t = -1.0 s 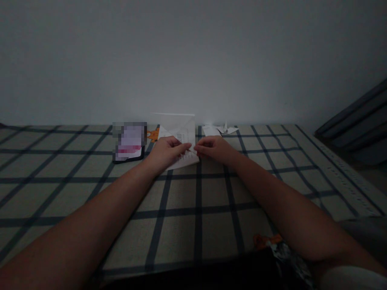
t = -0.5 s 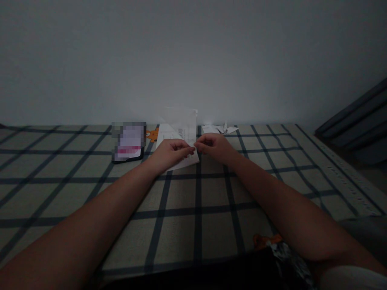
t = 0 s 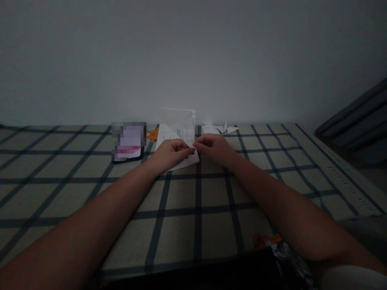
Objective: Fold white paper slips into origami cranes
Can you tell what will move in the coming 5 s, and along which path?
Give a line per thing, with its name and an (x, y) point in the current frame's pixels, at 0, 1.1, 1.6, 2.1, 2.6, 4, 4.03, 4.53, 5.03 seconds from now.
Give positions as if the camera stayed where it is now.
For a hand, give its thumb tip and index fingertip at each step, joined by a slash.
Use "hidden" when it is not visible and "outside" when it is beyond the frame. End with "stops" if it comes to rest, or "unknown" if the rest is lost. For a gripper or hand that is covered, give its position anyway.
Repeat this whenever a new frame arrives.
white printed paper slip: (183, 124) (180, 123) (185, 129) (183, 129) (185, 127) (185, 146) (185, 146) (185, 148) (189, 151)
left hand: (195, 151)/(190, 155) (192, 143)/(183, 149) (194, 144)/(184, 150) (193, 144)/(183, 149) (191, 139)/(183, 147) (191, 145)/(189, 142) (191, 145)/(189, 142) (192, 144)/(189, 141) (189, 139)/(188, 140)

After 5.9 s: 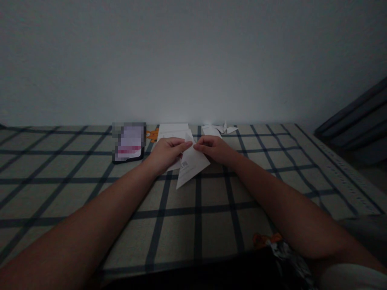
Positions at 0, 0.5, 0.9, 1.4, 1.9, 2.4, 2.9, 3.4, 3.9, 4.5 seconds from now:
white printed paper slip: (191, 164) (191, 164) (191, 164) (191, 164) (192, 165) (191, 160) (193, 153) (195, 161) (199, 153) (197, 159)
left hand: (193, 143)/(189, 152) (191, 140)/(189, 143) (189, 139)/(189, 141) (189, 138)/(186, 140) (187, 137)/(185, 137) (192, 141)/(188, 148) (192, 143)/(190, 147) (195, 150)/(191, 158) (192, 147)/(191, 152) (192, 152)/(190, 157)
right hand: (193, 147)/(199, 152) (192, 150)/(201, 153) (192, 150)/(200, 152) (192, 150)/(201, 153) (192, 152)/(200, 154) (194, 145)/(200, 149) (197, 140)/(203, 145) (195, 145)/(200, 148) (200, 136)/(205, 142) (198, 143)/(197, 136)

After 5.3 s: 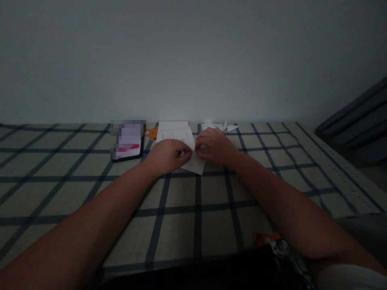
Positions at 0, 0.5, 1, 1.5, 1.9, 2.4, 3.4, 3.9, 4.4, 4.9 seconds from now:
white printed paper slip: (195, 160) (193, 156) (194, 159) (195, 154) (196, 143) (191, 138) (187, 141) (187, 136) stops
left hand: (189, 154)/(188, 155) (185, 150)/(183, 153) (189, 152)/(188, 153) (186, 149)/(182, 153) (177, 143)/(175, 144) (187, 132)/(185, 141) (189, 140)/(187, 142) (186, 132)/(188, 133) (183, 143)/(186, 126) (182, 139)/(185, 131)
right hand: (198, 150)/(197, 150) (210, 140)/(209, 140) (197, 149)/(197, 149) (202, 143)/(202, 144) (211, 133)/(211, 135) (201, 134)/(202, 136) (193, 153)/(193, 141) (198, 145)/(194, 144) (205, 137)/(207, 130) (210, 141)/(194, 133)

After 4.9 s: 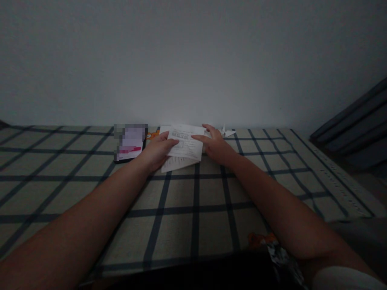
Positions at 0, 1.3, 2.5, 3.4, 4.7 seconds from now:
white printed paper slip: (186, 141) (191, 145) (195, 138) (196, 141) (188, 128)
left hand: (182, 143)/(185, 135) (188, 144)/(192, 137) (189, 138)/(186, 144) (193, 151)/(187, 156) (189, 142)/(185, 138)
right hand: (208, 145)/(193, 137) (194, 147)/(201, 145) (203, 130)/(209, 138) (199, 136)/(206, 140) (196, 143)/(199, 145)

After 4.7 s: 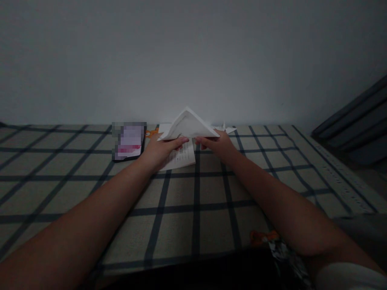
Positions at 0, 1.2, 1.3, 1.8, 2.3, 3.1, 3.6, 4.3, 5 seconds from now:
white printed paper slip: (188, 125) (185, 126) (187, 127) (191, 134) (189, 126) (191, 134) (192, 140) (195, 152) (190, 143)
left hand: (189, 140)/(185, 136) (186, 137)/(180, 140) (187, 139)/(180, 141) (190, 144)/(185, 143) (189, 139)/(185, 137) (189, 139)/(184, 146) (181, 131)/(179, 140) (191, 141)/(187, 142) (186, 135)/(185, 131)
right hand: (196, 140)/(199, 143) (196, 138)/(200, 122) (197, 137)/(199, 124) (206, 131)/(201, 128) (196, 139)/(202, 144) (201, 132)/(204, 133) (202, 134)/(204, 136) (197, 141)/(202, 141) (199, 135)/(202, 138)

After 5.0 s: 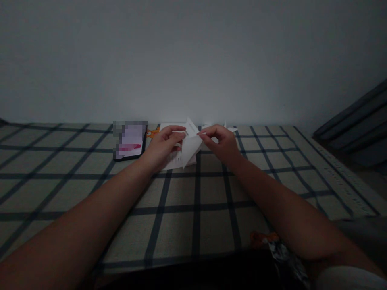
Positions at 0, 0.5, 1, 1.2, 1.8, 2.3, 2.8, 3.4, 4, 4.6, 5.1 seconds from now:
white printed paper slip: (190, 143) (197, 144) (190, 139) (187, 137) (184, 133) (191, 133) (190, 132) (192, 134) (195, 151) (194, 148) (195, 155)
left hand: (187, 134)/(186, 131) (198, 156)/(198, 138) (186, 137)/(191, 132) (186, 134)/(189, 130) (180, 136)/(182, 128) (178, 129)/(188, 129) (188, 135)/(187, 131) (191, 143)/(192, 133) (191, 140)/(194, 146) (196, 147)/(193, 149) (197, 147)/(192, 154)
right hand: (200, 135)/(203, 138) (199, 136)/(199, 137) (198, 137)/(205, 117) (200, 135)/(205, 118) (205, 139)/(197, 137) (201, 133)/(210, 144) (202, 133)/(208, 142) (205, 131)/(207, 124) (201, 140)/(200, 140) (200, 135)/(200, 140) (196, 140)/(199, 143)

